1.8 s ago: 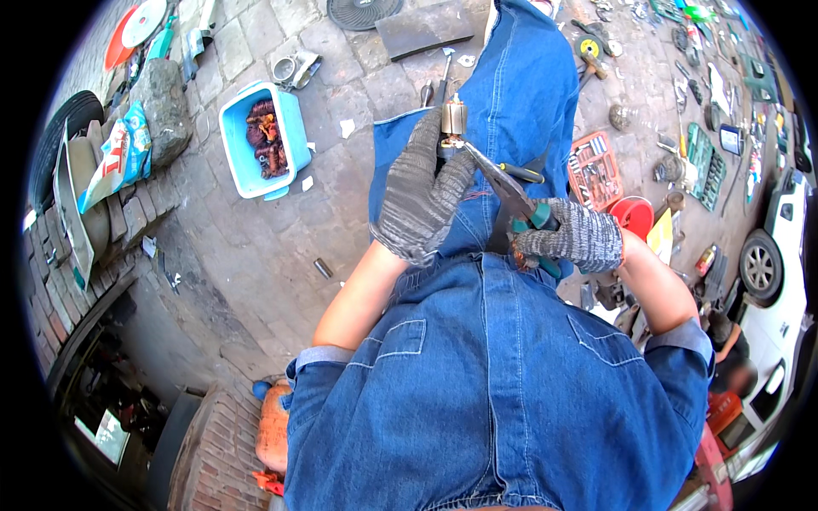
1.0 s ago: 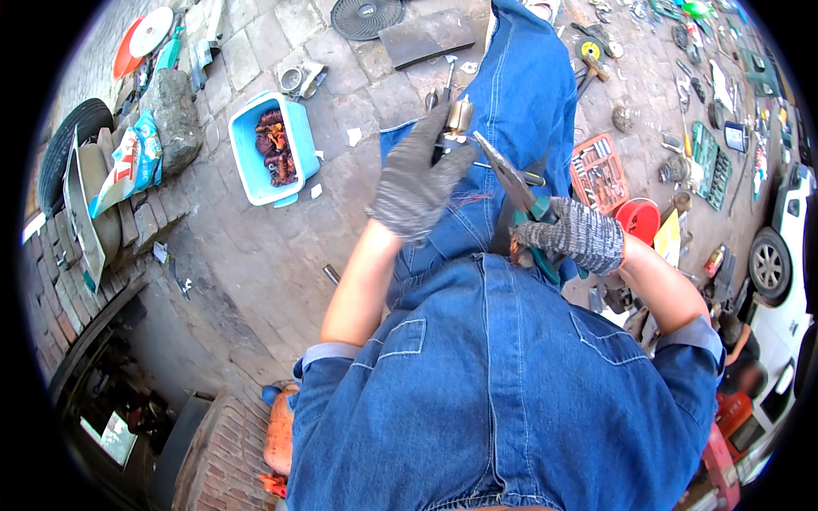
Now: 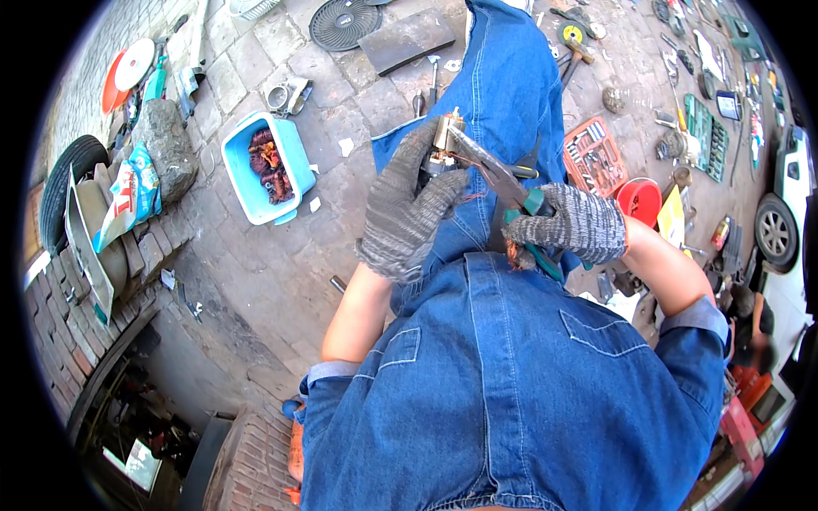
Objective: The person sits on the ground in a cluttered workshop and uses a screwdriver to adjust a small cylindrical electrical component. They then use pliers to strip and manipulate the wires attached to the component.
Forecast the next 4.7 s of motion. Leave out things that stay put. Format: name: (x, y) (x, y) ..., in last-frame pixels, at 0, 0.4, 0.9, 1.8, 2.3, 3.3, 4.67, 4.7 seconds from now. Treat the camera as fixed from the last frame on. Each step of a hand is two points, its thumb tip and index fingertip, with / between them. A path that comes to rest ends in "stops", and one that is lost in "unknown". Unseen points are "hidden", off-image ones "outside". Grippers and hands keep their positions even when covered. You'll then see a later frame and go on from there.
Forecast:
small cylindrical motor armature: (445, 138) (364, 127) (405, 170) (417, 194) (409, 204) (418, 167) (421, 208) (421, 209)
green-handled long-nose pliers: (511, 189) (513, 212) (530, 205) (551, 205) (528, 224) (534, 195) (498, 233) (498, 236)
small wad of copper wire: (516, 255) (518, 261) (526, 249) (537, 231) (508, 252) (526, 226) hidden hidden
left hand: (468, 178)/(442, 130) (370, 148)/(370, 120) (441, 197)/(424, 158) (448, 223)/(428, 188) (377, 216)/(429, 193) (407, 177)/(417, 159) (420, 181)/(428, 191) (420, 178)/(427, 190)
right hand: (512, 237)/(517, 245) (515, 255)/(516, 242) (532, 229)/(545, 206) (542, 242)/(549, 236) (527, 269)/(522, 239) (543, 240)/(543, 216) (521, 273)/(522, 246) (521, 273)/(521, 246)

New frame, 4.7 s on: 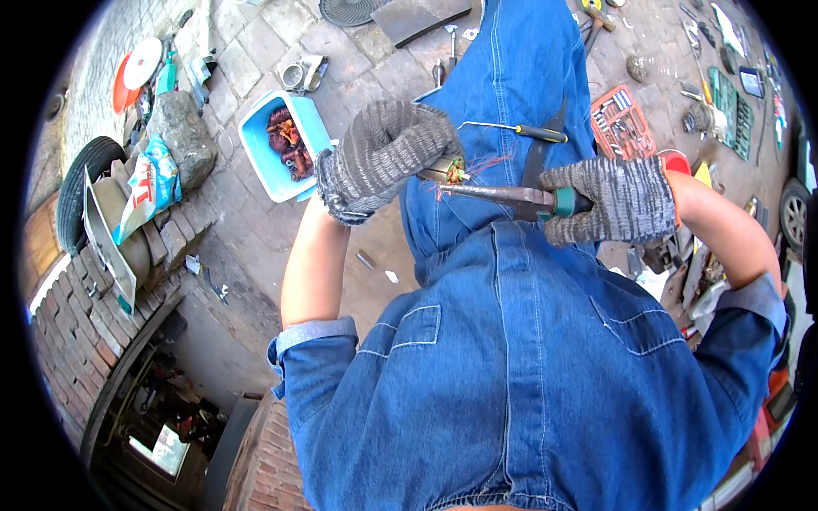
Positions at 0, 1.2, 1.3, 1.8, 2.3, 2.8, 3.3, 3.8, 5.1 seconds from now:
small cylindrical motor armature: (444, 170) (443, 128) (447, 124) (445, 106) (458, 111) (428, 77) (406, 76) (408, 84) (411, 130)
green-handled long-nose pliers: (527, 199) (507, 128) (510, 124) (530, 133) (536, 150) (543, 121) (512, 110) (478, 111) (480, 168)
small wad of copper wire: hidden hidden hidden (519, 155) (527, 205) (508, 155) (498, 113) hidden (477, 201)
left hand: (441, 135)/(450, 150) (439, 101)/(459, 131) (443, 97)/(465, 127) (410, 87)/(442, 91) (425, 87)/(485, 102) (391, 76)/(456, 60) (392, 86)/(403, 63) (396, 98)/(398, 71) (384, 99)/(417, 95)
right hand: (552, 238)/(551, 210) (535, 137)/(529, 102) (531, 135)/(525, 101) (537, 176)/(529, 147) (546, 208)/(524, 180) (528, 170)/(520, 144) (505, 144)/(514, 114) (492, 135)/(497, 102) (484, 227)/(470, 206)

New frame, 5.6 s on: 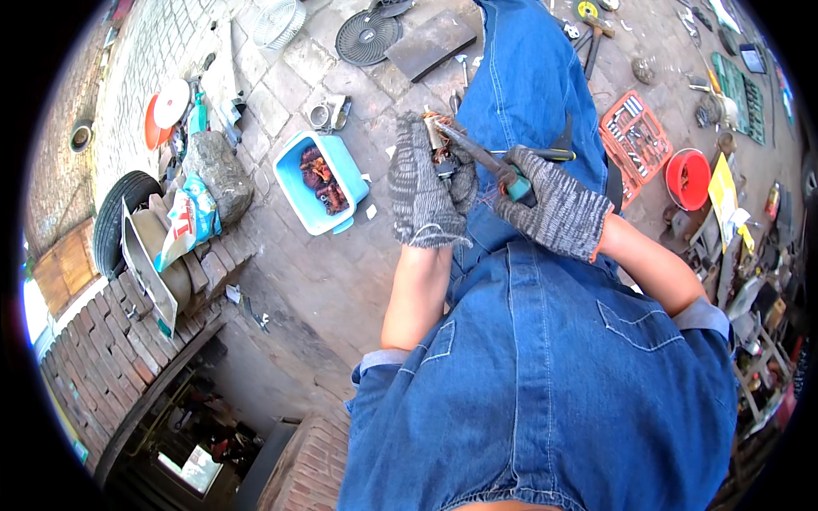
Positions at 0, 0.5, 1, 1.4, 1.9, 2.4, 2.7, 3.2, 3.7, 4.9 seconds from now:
small cylindrical motor armature: (438, 143) (437, 143) (443, 129) (435, 125) (410, 107) (382, 112) (381, 98) (363, 83) (360, 97) (339, 141)
green-handled long-nose pliers: (498, 169) (499, 169) (495, 153) (474, 157) (444, 129) (424, 135) (412, 124) (395, 109) (412, 126) (413, 174)
small wad of copper wire: (501, 190) (501, 191) hidden hidden hidden hidden hidden hidden hidden (415, 233)
left hand: (399, 120)/(435, 121) (413, 117)/(446, 125) (415, 100)/(447, 107) (405, 83)/(441, 93) (365, 71)/(407, 74) (347, 80)/(386, 74) (343, 69)/(376, 71) (332, 88)/(349, 65) (323, 72)/(366, 64) (335, 117)/(344, 107)
right hand: (499, 209)/(504, 171) (500, 212)/(506, 179) (493, 185)/(503, 150) (470, 193)/(482, 165) (438, 162)/(452, 144) (418, 181)/(425, 165) (407, 158)/(413, 135) (392, 141)/(405, 124) (398, 162)/(403, 164) (437, 215)/(430, 226)

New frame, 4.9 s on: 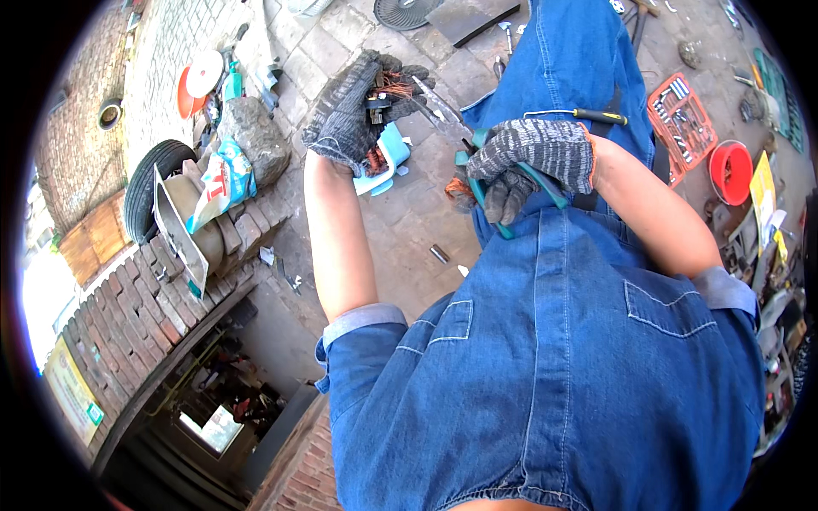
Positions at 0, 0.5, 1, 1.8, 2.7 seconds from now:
small cylindrical motor armature: (380, 96) (382, 84) (404, 91) (407, 87) (423, 73)
green-handled long-nose pliers: (458, 130) (454, 132) (455, 123) (459, 120) (478, 106)
small wad of copper wire: (458, 192) (458, 182) (468, 170) hidden hidden
left hand: (376, 71)/(385, 63) (365, 53)/(387, 56) (401, 60)/(415, 59) (393, 58)/(407, 53) (401, 33)/(416, 34)
right hand: (482, 173)/(474, 186) (470, 169)/(467, 184) (465, 165)/(469, 171) (471, 159)/(483, 162) (497, 151)/(484, 135)

